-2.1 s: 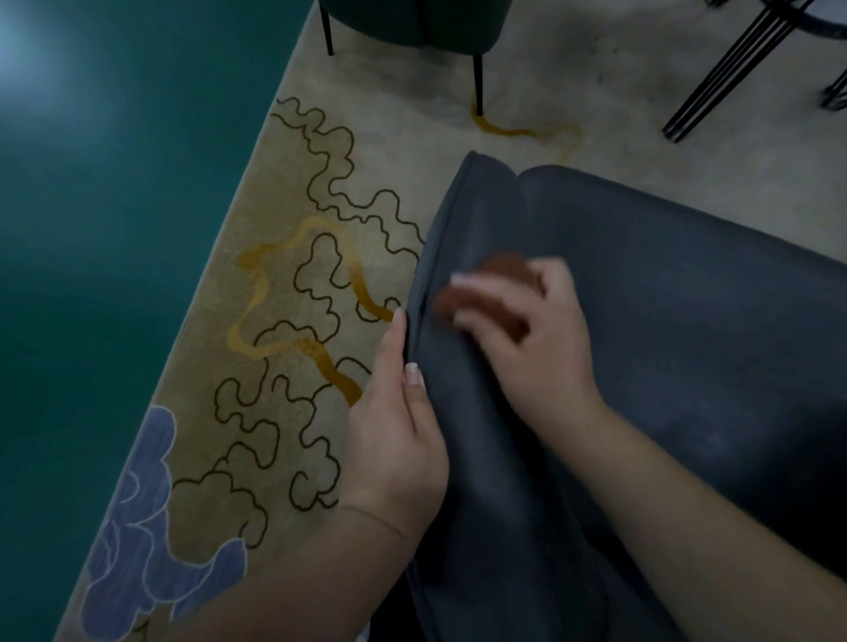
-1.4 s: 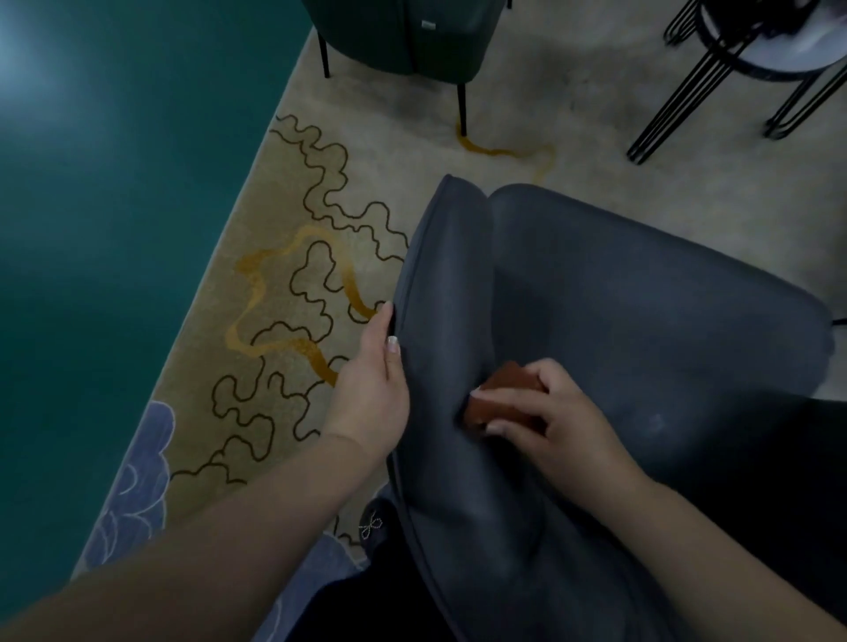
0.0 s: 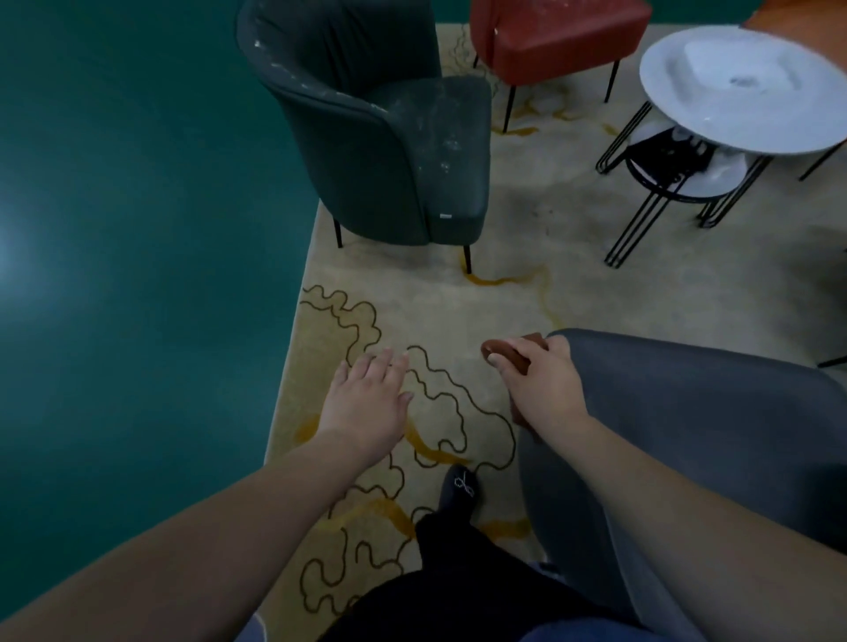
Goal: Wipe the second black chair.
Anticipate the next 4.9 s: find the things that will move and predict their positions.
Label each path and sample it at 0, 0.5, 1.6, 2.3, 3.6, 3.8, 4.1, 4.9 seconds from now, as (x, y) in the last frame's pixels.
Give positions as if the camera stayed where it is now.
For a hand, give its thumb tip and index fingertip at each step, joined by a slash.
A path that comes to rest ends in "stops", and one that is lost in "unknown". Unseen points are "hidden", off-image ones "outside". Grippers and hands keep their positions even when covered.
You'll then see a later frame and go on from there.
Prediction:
folded reddish-brown cloth: (515, 355) (528, 257) (538, 80) (484, 13) (439, 70) (432, 104) (415, 145) (424, 169)
left hand: (410, 384)/(404, 345) (437, 266)/(432, 237) (465, 101)/(459, 89) (425, 54)/(412, 46) (474, 128)/(451, 140) (468, 151)/(448, 164) (443, 176)/(429, 189) (449, 185)/(435, 195)
right hand: (493, 351)/(506, 338) (511, 250)/(522, 245) (527, 74)/(531, 75) (473, 11)/(472, 13) (439, 73)/(426, 76) (432, 107)/(419, 111) (417, 148)/(404, 149) (434, 167)/(424, 174)

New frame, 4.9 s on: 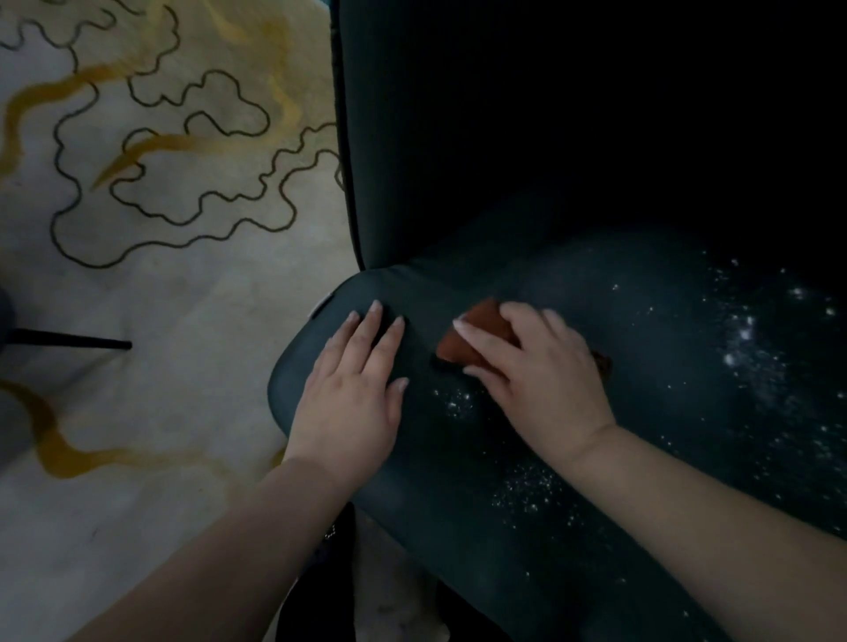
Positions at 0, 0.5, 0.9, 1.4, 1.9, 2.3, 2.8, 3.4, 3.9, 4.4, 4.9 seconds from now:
folded reddish-brown cloth: (480, 336) (509, 344) (535, 368) (516, 393) (492, 458) (577, 444) (558, 466) (537, 527) (650, 427) (667, 365) (652, 319)
left hand: (399, 379)/(390, 319) (376, 409)/(371, 350) (378, 414)/(371, 353) (382, 427)/(379, 366) (412, 446)/(410, 379) (418, 446)/(418, 380) (422, 455)/(428, 390) (466, 478)/(478, 411) (492, 433)/(502, 368) (500, 395)/(506, 331) (515, 347)/(516, 283)
right hand: (472, 368)/(464, 324) (489, 354)/(494, 317) (514, 381)/(528, 338) (492, 412)/(500, 371) (476, 482)/(481, 437) (556, 456)/(569, 414) (533, 479)/(553, 438) (533, 544)/(529, 503) (626, 434)/(641, 394) (639, 367)/(660, 332) (614, 320)/(641, 282)

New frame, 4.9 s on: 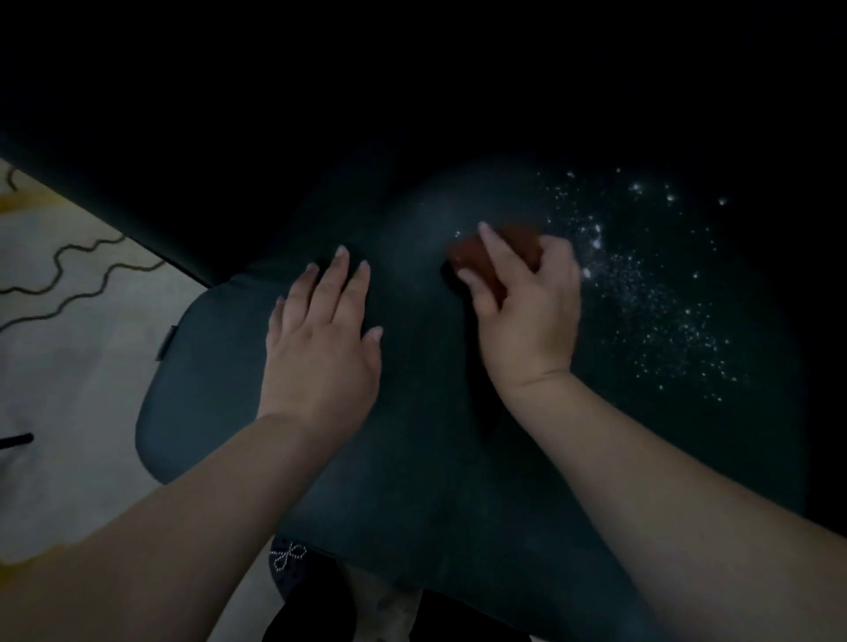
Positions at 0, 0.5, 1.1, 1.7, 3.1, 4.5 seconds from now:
folded reddish-brown cloth: (498, 257) (490, 213) (429, 263) (526, 241) (493, 137) (694, 208)
left hand: (373, 325)/(356, 260) (379, 318)/(351, 252) (368, 320)/(328, 261) (432, 307)/(397, 239) (445, 255)/(427, 201) (530, 243)/(529, 192)
right hand: (463, 268)/(477, 223) (457, 226)/(474, 180) (410, 296)/(401, 243) (500, 255)/(504, 208) (480, 136)/(480, 109) (670, 217)/(680, 181)

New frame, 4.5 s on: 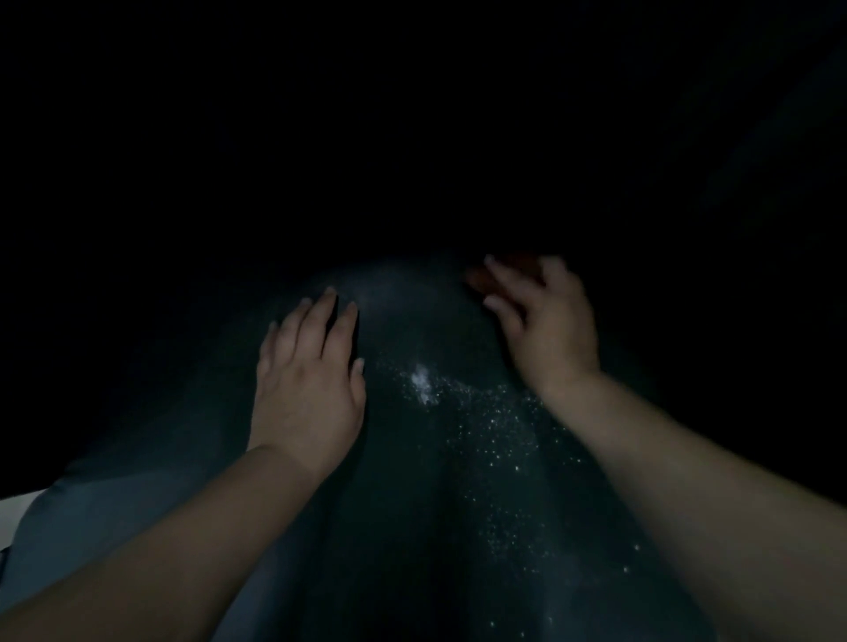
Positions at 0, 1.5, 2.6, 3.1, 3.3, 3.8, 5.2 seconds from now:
folded reddish-brown cloth: (508, 279) (460, 369) (452, 458) (560, 457) (607, 395) (541, 379) (566, 534)
left hand: (352, 362)/(341, 309) (323, 433)/(314, 374) (378, 467)/(371, 404) (413, 461)/(412, 403) (418, 458)/(417, 400) (419, 457)/(418, 398) (403, 521)/(417, 462)
right hand: (489, 293)/(490, 255) (435, 385)/(447, 339) (432, 481)/(440, 428) (537, 473)/(548, 425) (579, 400)/(600, 364) (513, 394)/(527, 353) (535, 547)/(551, 501)

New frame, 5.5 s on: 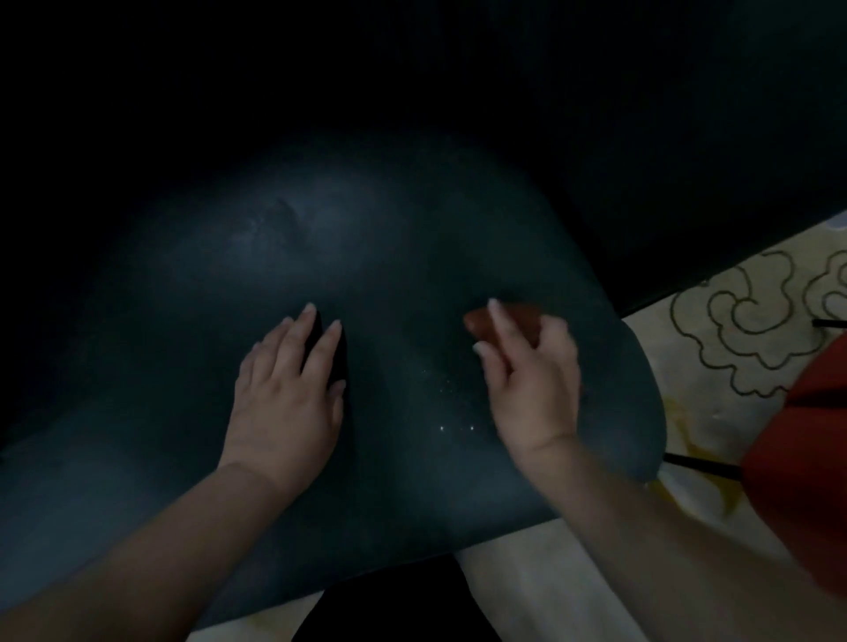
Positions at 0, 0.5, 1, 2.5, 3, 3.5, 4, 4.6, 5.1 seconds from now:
folded reddish-brown cloth: (506, 327) (432, 378) (375, 360) (345, 434) outside hidden hidden hidden hidden
left hand: (334, 390)/(325, 330) (329, 410)/(320, 350) (267, 428)/(255, 373) outside unknown
right hand: (478, 341)/(490, 297) (406, 396)/(423, 347) (352, 378)/(364, 330) (316, 456)/(313, 371) unknown

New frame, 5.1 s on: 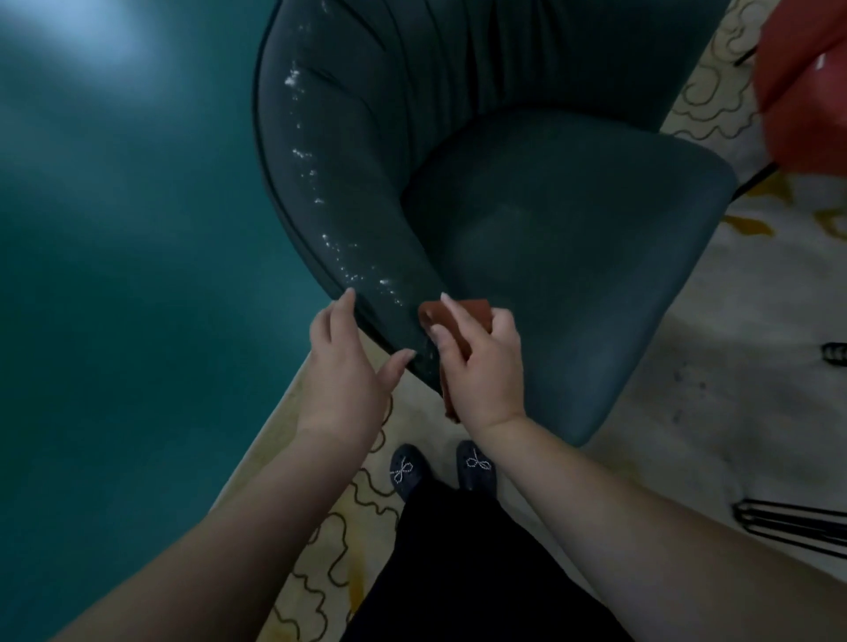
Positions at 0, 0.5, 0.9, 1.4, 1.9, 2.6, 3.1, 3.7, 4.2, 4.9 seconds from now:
folded reddish-brown cloth: (455, 326) (475, 325) (459, 324) (448, 322) (450, 334) (400, 279) (374, 255) (388, 299) (355, 252) (325, 185)
left hand: (408, 345)/(346, 284) (409, 342)/(345, 284) (407, 345)/(345, 286) (391, 342)/(347, 286) (390, 339)/(338, 278) (373, 319)/(294, 238) (348, 302)/(273, 204) (334, 291)/(263, 184) (322, 282)/(258, 180) (321, 258)/(253, 162)
right hand: (436, 325)/(443, 292) (465, 313)/(464, 297) (439, 321)/(438, 294) (427, 337)/(428, 306) (433, 355)/(428, 318) (387, 307)/(379, 275) (367, 284)/(355, 253) (372, 328)/(359, 290) (337, 275)/(330, 247) (311, 209)/(303, 180)

